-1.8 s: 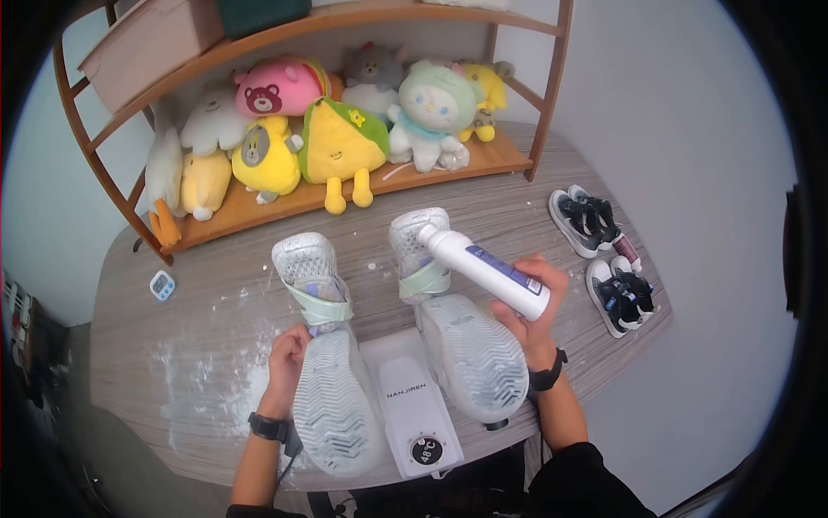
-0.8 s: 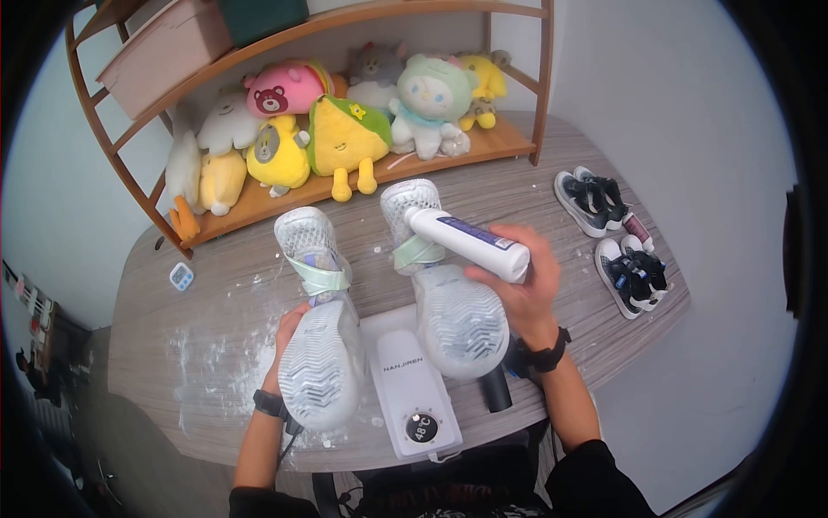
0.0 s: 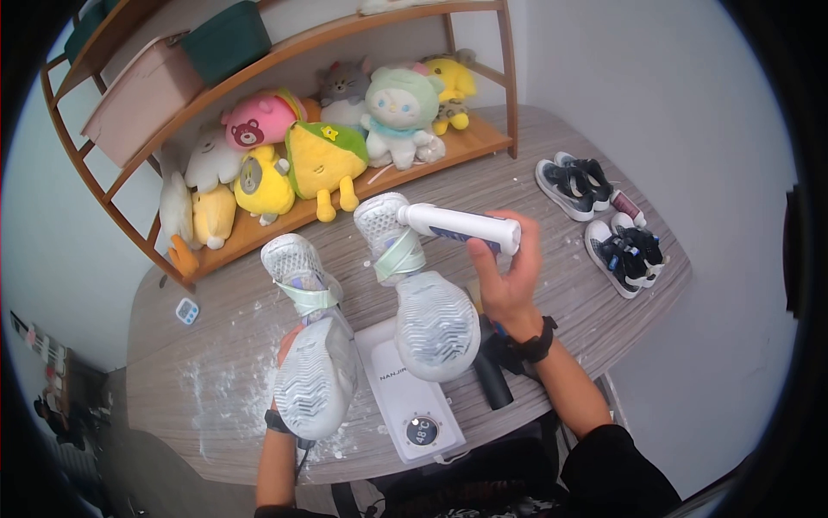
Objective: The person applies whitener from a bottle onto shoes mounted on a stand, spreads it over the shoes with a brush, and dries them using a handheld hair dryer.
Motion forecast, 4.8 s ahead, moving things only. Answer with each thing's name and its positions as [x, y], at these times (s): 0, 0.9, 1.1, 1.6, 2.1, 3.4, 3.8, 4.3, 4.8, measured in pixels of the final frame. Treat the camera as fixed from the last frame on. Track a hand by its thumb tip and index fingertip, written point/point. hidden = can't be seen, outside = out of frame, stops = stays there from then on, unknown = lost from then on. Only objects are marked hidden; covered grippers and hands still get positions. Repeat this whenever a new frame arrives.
white whitener bottle with blue label: [462, 227] [474, 229] [474, 235] [472, 241] [472, 247] [430, 211] [386, 229] [360, 245] [349, 255]
right hand: [465, 243]/[494, 213] [500, 215]/[491, 226] [501, 220]/[487, 231] [498, 223]/[488, 237] [498, 225]/[488, 237] [431, 214]/[452, 189] [391, 259]/[391, 206] [372, 275]/[353, 223] [358, 280]/[350, 231]

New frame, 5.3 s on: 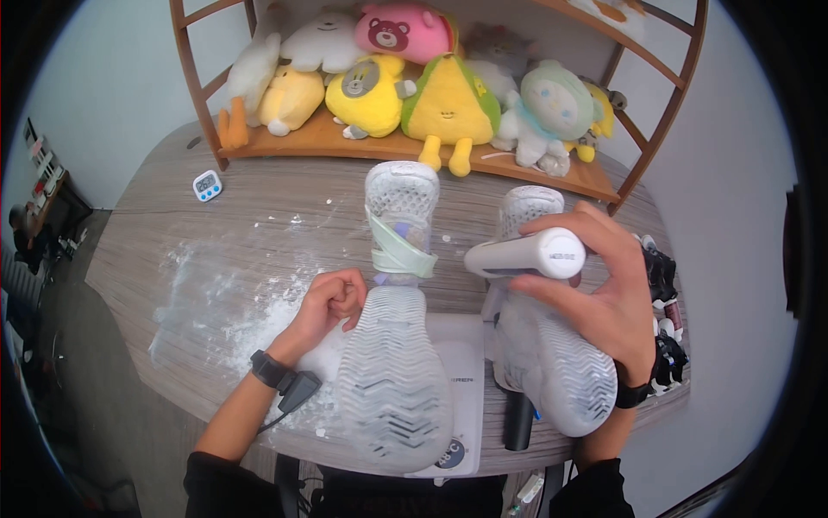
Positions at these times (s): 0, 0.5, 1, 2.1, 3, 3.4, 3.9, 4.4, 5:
white whitener bottle with blue label: [523, 256] [569, 258] [583, 274] [614, 251] [619, 258] [624, 253] [625, 260] [630, 243] [618, 246]
right hand: [518, 286]/[536, 232] [565, 280]/[585, 229] [575, 303]/[587, 259] [608, 282]/[622, 233] [617, 299]/[631, 241] [621, 298]/[638, 235] [619, 305]/[637, 243] [625, 281]/[642, 226] [616, 282]/[630, 227]

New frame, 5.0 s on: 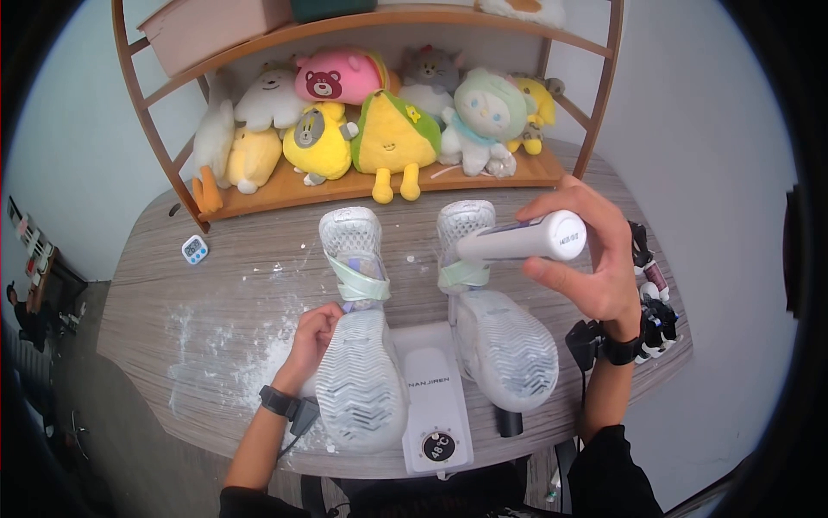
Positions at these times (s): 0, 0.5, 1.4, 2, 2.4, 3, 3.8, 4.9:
white whitener bottle with blue label: [521, 241] [526, 242] [551, 204] [551, 221] [529, 257] [550, 264] [543, 264] [533, 261]
left hand: [330, 320]/[342, 325] [329, 317]/[348, 313] [329, 322]/[347, 323] [331, 319]/[351, 320] [332, 318]/[356, 319] stops
right hand: [526, 272]/[532, 221] [526, 274]/[532, 222] [554, 223]/[565, 183] [544, 242]/[555, 196] [538, 300]/[534, 244] [560, 295]/[552, 256] [554, 302]/[542, 251] [549, 297]/[532, 251]

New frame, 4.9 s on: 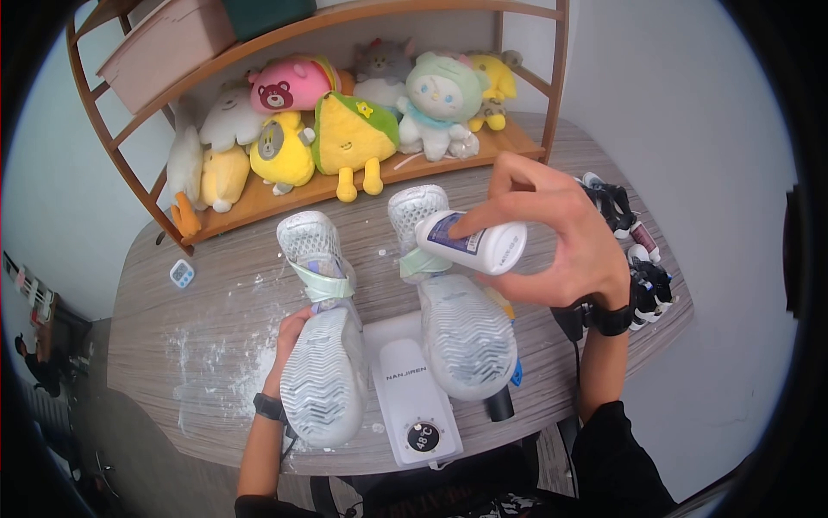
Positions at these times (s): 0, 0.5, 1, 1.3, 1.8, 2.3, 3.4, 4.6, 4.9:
white whitener bottle with blue label: [471, 241] [470, 242] [467, 244] [465, 246] [405, 245] [367, 244] [372, 264] [403, 257] [403, 261]
right hand: [497, 277]/[467, 231] [497, 279]/[468, 233] [497, 283]/[468, 236] [495, 284]/[466, 236] [436, 280]/[417, 221] [401, 273]/[388, 218] [401, 293]/[389, 247] [437, 278]/[423, 244] [438, 279]/[419, 248]

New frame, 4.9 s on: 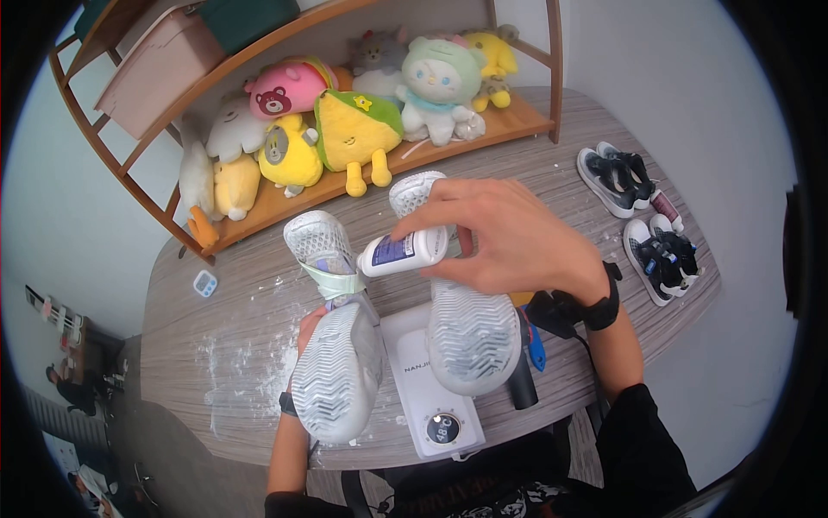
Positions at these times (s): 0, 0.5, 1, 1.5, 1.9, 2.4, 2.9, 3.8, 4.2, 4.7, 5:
white whitener bottle with blue label: [402, 253] [406, 258] [363, 251] [349, 251] [348, 255] [350, 204] [288, 197] [260, 290] [258, 302] [258, 303] [248, 308]
left hand: [326, 315]/[345, 309] [325, 316]/[343, 310] [322, 316]/[343, 307] [328, 320]/[344, 324] [283, 316]/[290, 321] [275, 234]/[330, 233] [258, 209]/[305, 175] [270, 311]/[246, 289] [268, 318]/[235, 312] [266, 317]/[233, 311] [245, 319]/[228, 313]
right hand: [439, 269]/[418, 237] [443, 276]/[417, 246] [410, 276]/[375, 225] [398, 278]/[365, 225] [397, 284]/[362, 230] [415, 251]/[389, 170] [409, 254]/[356, 194] [551, 221]/[545, 216] [532, 233]/[525, 228] [530, 233]/[525, 230] [525, 242]/[526, 232]

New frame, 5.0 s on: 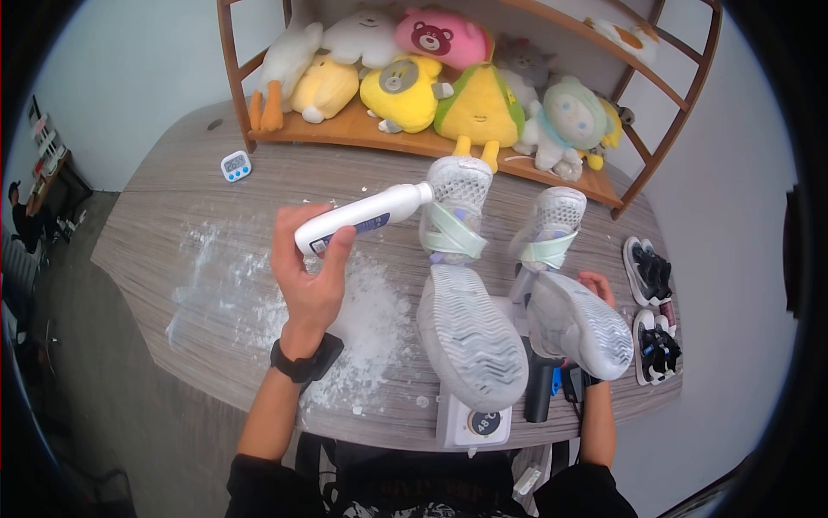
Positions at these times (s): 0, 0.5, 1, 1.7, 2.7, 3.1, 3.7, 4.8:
white whitener bottle with blue label: [362, 218] [355, 220] [359, 227] [356, 238] [360, 235] [364, 237] [355, 228] [501, 462]
left hand: [350, 228]/[328, 210] [340, 222]/[324, 211] [344, 220]/[334, 213] [337, 218]/[330, 228] [337, 219]/[335, 228] [335, 229]/[334, 222] [321, 228]/[323, 218] outside/[481, 491]
right hand: [581, 285]/[583, 277] [584, 279]/[580, 275] [584, 290]/[581, 278] [583, 291]/[579, 279] [582, 281]/[578, 279] [573, 290]/[577, 276] [587, 280]/[582, 275] [480, 485]/[492, 481]

